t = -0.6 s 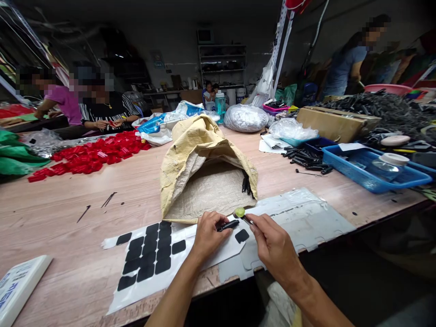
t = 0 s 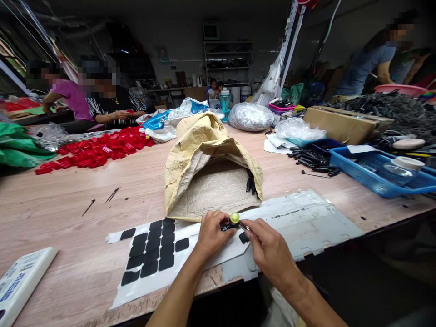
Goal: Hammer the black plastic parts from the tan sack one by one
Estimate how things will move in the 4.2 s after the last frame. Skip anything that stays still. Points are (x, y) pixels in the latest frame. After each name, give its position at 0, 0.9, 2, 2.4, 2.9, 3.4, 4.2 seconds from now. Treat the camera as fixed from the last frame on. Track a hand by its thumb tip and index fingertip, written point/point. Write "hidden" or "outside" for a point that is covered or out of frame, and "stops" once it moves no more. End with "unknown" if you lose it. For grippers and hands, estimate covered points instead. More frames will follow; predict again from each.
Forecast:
small hammer with yellow-green head and black handle: (253, 233) (319, 219) (321, 220) (321, 221) (320, 222) (268, 221) (306, 201)
black plastic part: hidden hidden hidden (247, 184) (232, 213) stops
left hand: (233, 229)/(233, 225) (231, 217)/(232, 225) (249, 180)/(247, 183) (247, 186)/(245, 188) (235, 216)/(235, 213) (235, 218)/(236, 214) (234, 213)/(236, 214)
right hand: (253, 230)/(242, 220) (302, 204)/(300, 197) (301, 204)/(299, 197) (301, 204)/(300, 197) (303, 204)/(299, 197) (261, 218)/(253, 209) (297, 197)/(293, 190)

